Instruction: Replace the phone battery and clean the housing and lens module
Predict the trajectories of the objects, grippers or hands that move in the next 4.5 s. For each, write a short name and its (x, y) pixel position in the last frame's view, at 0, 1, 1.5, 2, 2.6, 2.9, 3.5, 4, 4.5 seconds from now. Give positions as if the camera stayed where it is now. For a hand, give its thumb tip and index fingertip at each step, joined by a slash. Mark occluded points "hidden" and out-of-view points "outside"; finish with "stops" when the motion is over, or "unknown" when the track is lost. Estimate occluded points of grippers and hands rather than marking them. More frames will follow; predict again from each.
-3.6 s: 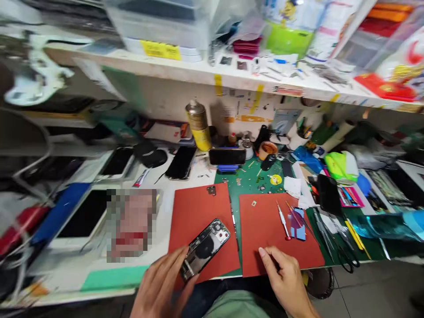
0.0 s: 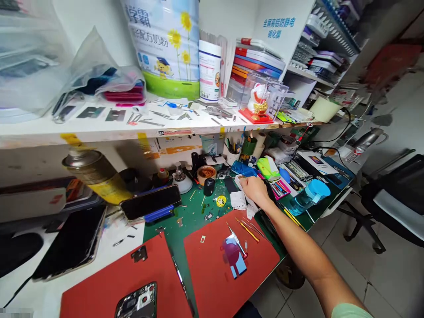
right hand: (241, 185)/(245, 182) (276, 149)/(281, 149) (274, 139)/(279, 139) (239, 298)/(236, 293) (229, 315)/outside outside outside outside outside

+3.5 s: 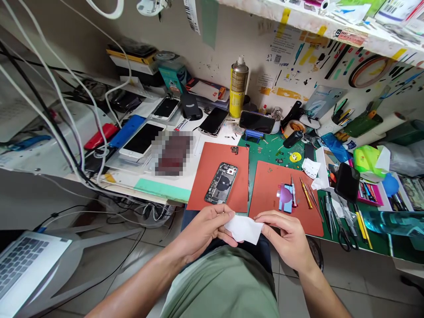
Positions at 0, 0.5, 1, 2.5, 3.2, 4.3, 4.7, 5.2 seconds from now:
white cleaning wipe: (244, 229) (256, 237) (267, 245) (260, 235) (262, 244) (256, 232) (252, 223) (246, 219)
thin metal tweezers: (315, 203) (315, 203) (315, 203) (315, 203) (315, 203) (311, 194) (316, 197) (267, 221)
left hand: (239, 212)/(237, 222) (246, 223)/(251, 222) (257, 247)/(255, 226) (251, 238)/(258, 237) (267, 253)/(275, 237) (254, 235)/(258, 232) (253, 222)/(254, 224) (249, 218)/(250, 222)
right hand: (260, 226)/(255, 226) (267, 236)/(266, 245) (274, 249)/(279, 243) (269, 245)/(268, 243) (272, 245)/(266, 238) (319, 201)/(314, 201) (324, 200)/(319, 201) (278, 220)/(269, 219)

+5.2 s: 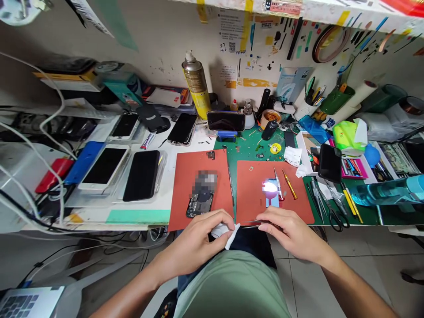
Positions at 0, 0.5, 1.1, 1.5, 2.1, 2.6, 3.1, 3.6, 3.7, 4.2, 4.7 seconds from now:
white cleaning wipe: (227, 233) (228, 244) (232, 231) (231, 227) (229, 224) (233, 215) (246, 210) (257, 111) (254, 110) stops
thin metal tweezers: (252, 226) (247, 236) (239, 228) (233, 224) hidden hidden hidden hidden hidden hidden hidden
left hand: (229, 231)/(231, 235) (229, 235)/(235, 243) (233, 229)/(239, 222) (227, 226)/(233, 226) (228, 228)/(232, 222) (230, 229)/(232, 212) (222, 221)/(238, 208) (204, 210)/(182, 196) (204, 208)/(184, 196) (204, 205)/(190, 196) (204, 195)/(197, 195)
right hand: (261, 225)/(253, 225) (251, 232)/(246, 240) (251, 227)/(245, 234) (243, 227)/(240, 226) (238, 226)/(235, 212) (239, 224)/(232, 208) (250, 204)/(243, 200) (256, 103)/(258, 110) (253, 104)/(256, 108) (250, 111)/(254, 107) (250, 109)/(255, 105)

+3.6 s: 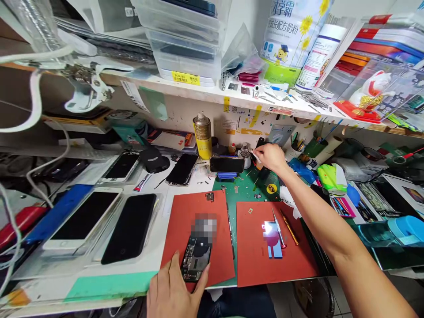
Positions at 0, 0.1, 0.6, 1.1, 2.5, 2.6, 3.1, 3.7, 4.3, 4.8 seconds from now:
green phone housing with exposed internals: (199, 250) (198, 249) (200, 246) (201, 250) (194, 259) (195, 264) (201, 281) (204, 279) (202, 277) (199, 275)
white cleaning wipe: (256, 156) (253, 155) (251, 155) (251, 155) (246, 197) (233, 234) (215, 244) (216, 241) (217, 240) (213, 236)
left hand: (204, 268)/(178, 249) (204, 266)/(180, 249) (202, 259)/(185, 247) (204, 247)/(194, 246) (174, 261)/(191, 244) (176, 267)/(196, 250) (181, 296)/(192, 265) (183, 293)/(194, 266) (184, 293)/(194, 266) (181, 286)/(189, 260)
right hand: (255, 151)/(256, 155) (252, 151)/(255, 153) (248, 155)/(252, 151) (249, 153)/(252, 150) (245, 192)/(243, 194) (237, 228)/(230, 225) (223, 246)/(219, 246) (223, 242)/(220, 246) (226, 240)/(222, 244) (225, 241)/(219, 239)

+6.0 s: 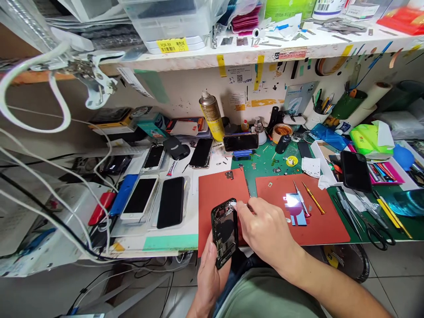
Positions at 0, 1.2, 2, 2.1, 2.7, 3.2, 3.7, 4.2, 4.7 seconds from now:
green phone housing with exposed internals: (225, 232) (226, 228) (223, 231) (221, 232) (246, 247) (244, 240) (241, 233) (243, 238) (247, 247)
white cleaning wipe: (233, 204) (235, 200) (258, 221) (265, 235) (269, 270) (273, 255) (250, 257) (258, 273) hidden
left hand: (211, 239)/(217, 221) (212, 236)/(216, 218) (207, 234)/(224, 219) (208, 239)/(224, 221) (238, 260)/(252, 248) (236, 257)/(251, 241) (242, 246)/(237, 224) (242, 252)/(239, 228) (243, 265)/(242, 238)
right hand: (248, 211)/(240, 210) (244, 207)/(240, 201) (268, 217)/(274, 226) (270, 233)/(277, 242) (269, 262)/(274, 277) (275, 248)/(270, 257) (260, 257)/(249, 254) (268, 266)/(259, 269) (293, 247)/(295, 257)

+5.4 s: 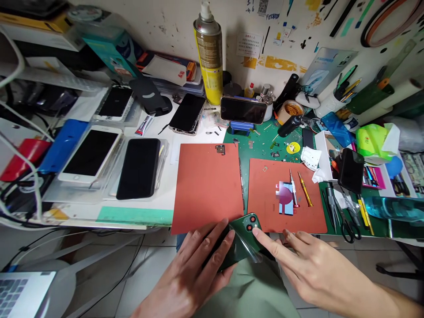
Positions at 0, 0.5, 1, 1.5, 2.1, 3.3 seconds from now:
green phone housing with exposed internals: (238, 242) (240, 250) (236, 247) (242, 252) (241, 251) (242, 257)
white cleaning wipe: hidden hidden (283, 263) (270, 262) (269, 262) (277, 273)
left hand: (230, 261)/(232, 236) (228, 270)/(233, 244) (227, 270)/(228, 241) (226, 270)/(234, 245) (225, 270)/(233, 246) (229, 276)/(236, 248)
right hand: (284, 257)/(259, 234) (285, 266)/(277, 257) (309, 265)/(289, 263) (287, 262)/(276, 262) (285, 261)/(277, 262) (301, 272)/(284, 275)

